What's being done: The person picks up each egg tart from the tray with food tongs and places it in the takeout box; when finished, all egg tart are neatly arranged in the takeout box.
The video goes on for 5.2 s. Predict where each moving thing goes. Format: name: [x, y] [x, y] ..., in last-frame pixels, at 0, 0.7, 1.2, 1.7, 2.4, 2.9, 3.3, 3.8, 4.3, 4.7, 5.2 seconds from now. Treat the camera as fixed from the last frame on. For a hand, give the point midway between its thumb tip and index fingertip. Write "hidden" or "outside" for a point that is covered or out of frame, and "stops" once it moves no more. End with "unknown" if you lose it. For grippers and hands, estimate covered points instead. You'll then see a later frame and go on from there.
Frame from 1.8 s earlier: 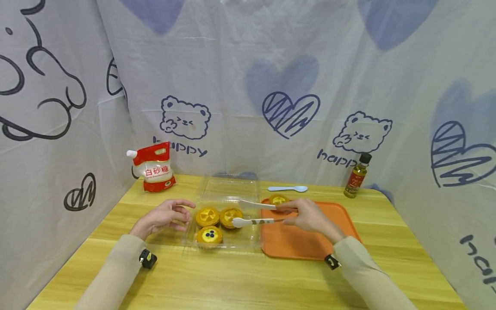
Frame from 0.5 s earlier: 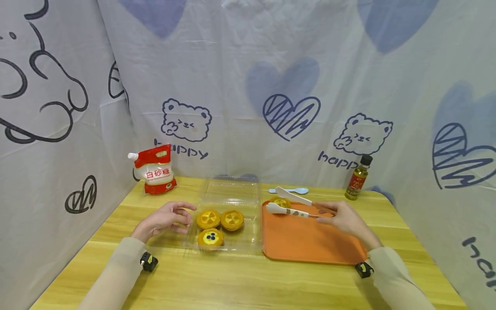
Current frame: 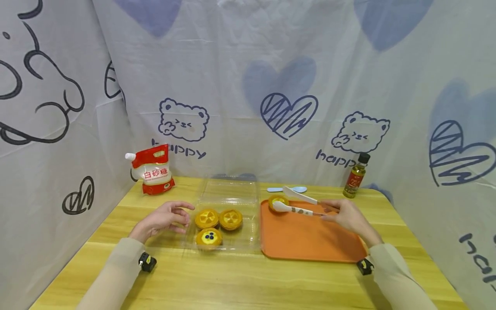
white-tipped food tongs: [312, 208] [307, 208] [308, 209] [309, 206] [301, 204] [290, 210] [282, 213] [276, 218] stops
egg tart with yellow fruit: [278, 203] [278, 203] [279, 204] [278, 200] [267, 201] [254, 211] [248, 219] [244, 233] [242, 236] stops
right hand: [314, 206] [310, 207] [311, 208] [312, 204] [305, 203] [295, 208] [287, 210] [280, 212] stops

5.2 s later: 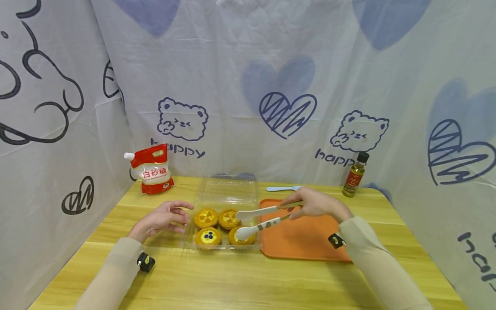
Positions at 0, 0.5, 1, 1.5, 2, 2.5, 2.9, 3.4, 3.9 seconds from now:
white-tipped food tongs: [274, 215] [281, 211] [291, 212] [301, 213] [316, 215] [332, 216] [348, 215] [360, 219] [371, 222]
right hand: [280, 210] [286, 207] [295, 209] [305, 212] [319, 215] [333, 217] [348, 218] [358, 223] [369, 227]

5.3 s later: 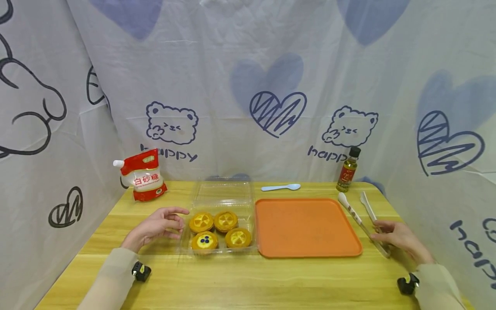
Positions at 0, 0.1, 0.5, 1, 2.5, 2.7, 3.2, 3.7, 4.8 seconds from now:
left hand: [188, 215] [188, 215] [188, 216] [188, 215] [186, 208] [187, 202] [192, 193] [195, 192] [192, 187]
right hand: [364, 225] [364, 225] [363, 224] [358, 215] [274, 206] [268, 203] [256, 196] [254, 195] [254, 189]

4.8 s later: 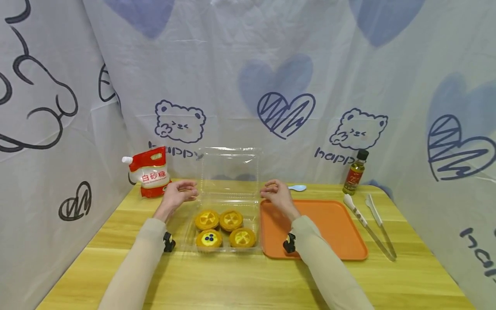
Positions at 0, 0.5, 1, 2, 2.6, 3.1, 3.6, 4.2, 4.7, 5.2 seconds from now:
left hand: [198, 185] [196, 188] [197, 189] [195, 191] [194, 199] [192, 210] [191, 219] stops
right hand: [260, 189] [259, 191] [260, 190] [260, 194] [260, 204] [259, 214] [260, 221] stops

